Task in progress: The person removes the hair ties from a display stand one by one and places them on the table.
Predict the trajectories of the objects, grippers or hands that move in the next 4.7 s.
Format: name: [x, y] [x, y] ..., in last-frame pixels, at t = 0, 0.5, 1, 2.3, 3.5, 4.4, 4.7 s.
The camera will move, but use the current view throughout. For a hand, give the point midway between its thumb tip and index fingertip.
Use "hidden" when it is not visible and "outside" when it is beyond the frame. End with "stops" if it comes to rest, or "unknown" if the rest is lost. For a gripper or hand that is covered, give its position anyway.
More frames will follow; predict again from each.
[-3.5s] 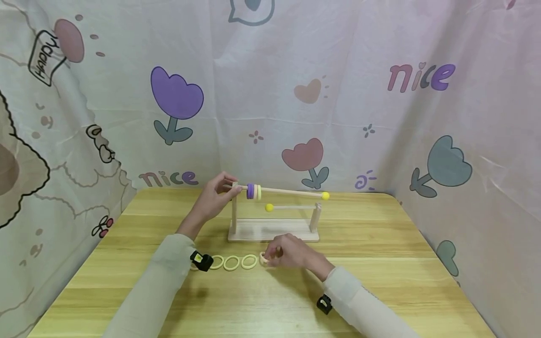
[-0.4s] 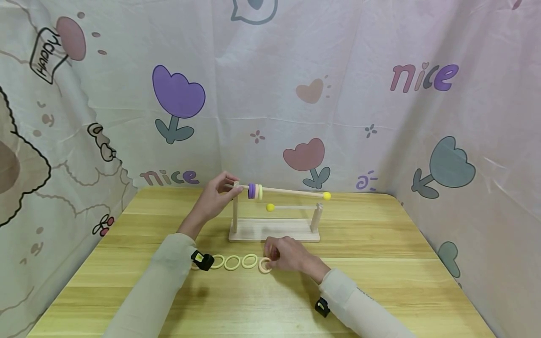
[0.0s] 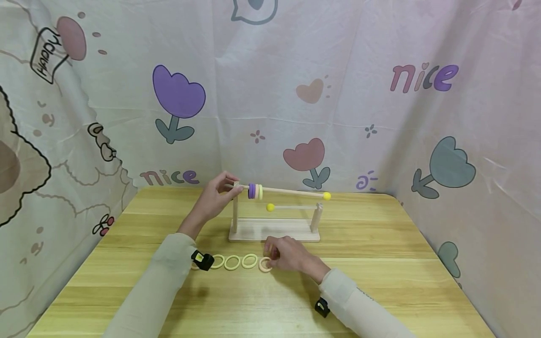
yellow hair tie: [260, 192] [260, 192] [260, 192] [260, 192] [262, 192] [275, 193] [280, 193]
right hand: [261, 263] [261, 260] [261, 259] [260, 211] [259, 197] [275, 194] [280, 194]

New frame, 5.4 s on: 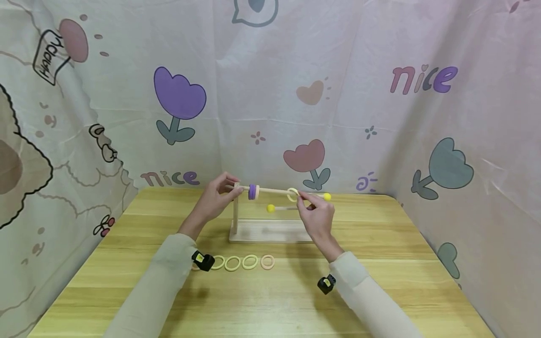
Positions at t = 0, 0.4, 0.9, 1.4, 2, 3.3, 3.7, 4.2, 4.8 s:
yellow hair tie: [292, 194] [299, 196] [307, 197] [312, 196] [316, 198] [328, 196] [334, 199] [337, 201] [321, 204]
right hand: [294, 195] [300, 196] [309, 197] [314, 197] [318, 198] [331, 196] [337, 199] [340, 203] [324, 205]

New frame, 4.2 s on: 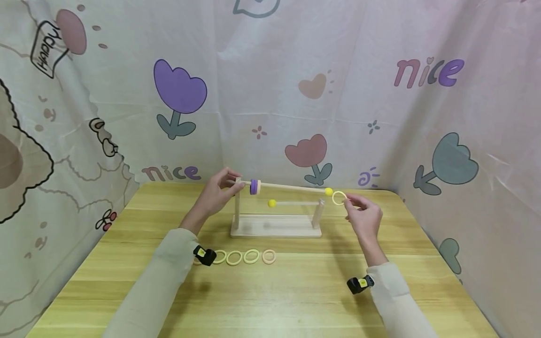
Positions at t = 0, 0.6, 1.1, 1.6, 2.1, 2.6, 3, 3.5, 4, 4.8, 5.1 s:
yellow hair tie: [339, 197] [323, 200] [306, 212] [300, 221] [295, 226] [289, 235] [287, 240] [284, 249] [283, 252] stops
right hand: [342, 199] [325, 201] [308, 211] [300, 220] [295, 227] [289, 234] [286, 239] [284, 247] [282, 251] stops

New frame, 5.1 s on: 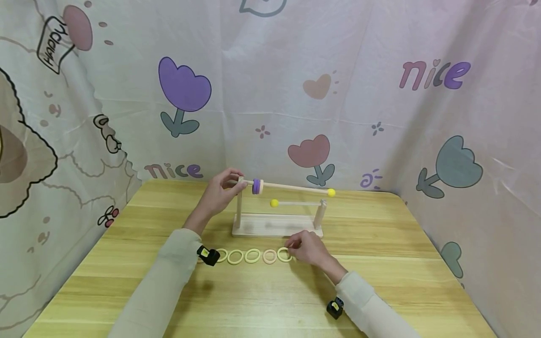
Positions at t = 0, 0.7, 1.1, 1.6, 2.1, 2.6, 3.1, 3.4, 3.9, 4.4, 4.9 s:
right hand: [282, 253] [282, 250] [281, 240] [279, 225] [277, 212] [274, 202] [267, 199] [263, 197] [260, 195] [256, 193] [254, 192]

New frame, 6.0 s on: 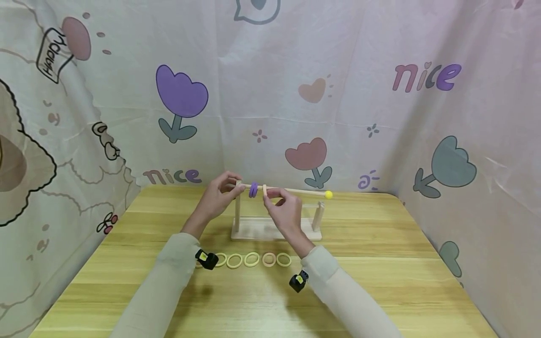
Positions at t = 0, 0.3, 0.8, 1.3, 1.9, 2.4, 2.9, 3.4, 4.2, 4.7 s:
pale peach hair tie: [265, 191] [264, 192] [266, 192] [267, 192] [271, 193] [276, 193] [289, 194] [301, 195] [318, 195] [324, 195]
right hand: [259, 195] [259, 197] [261, 200] [261, 201] [265, 200] [271, 200] [284, 199] [297, 200] [315, 200] [323, 198]

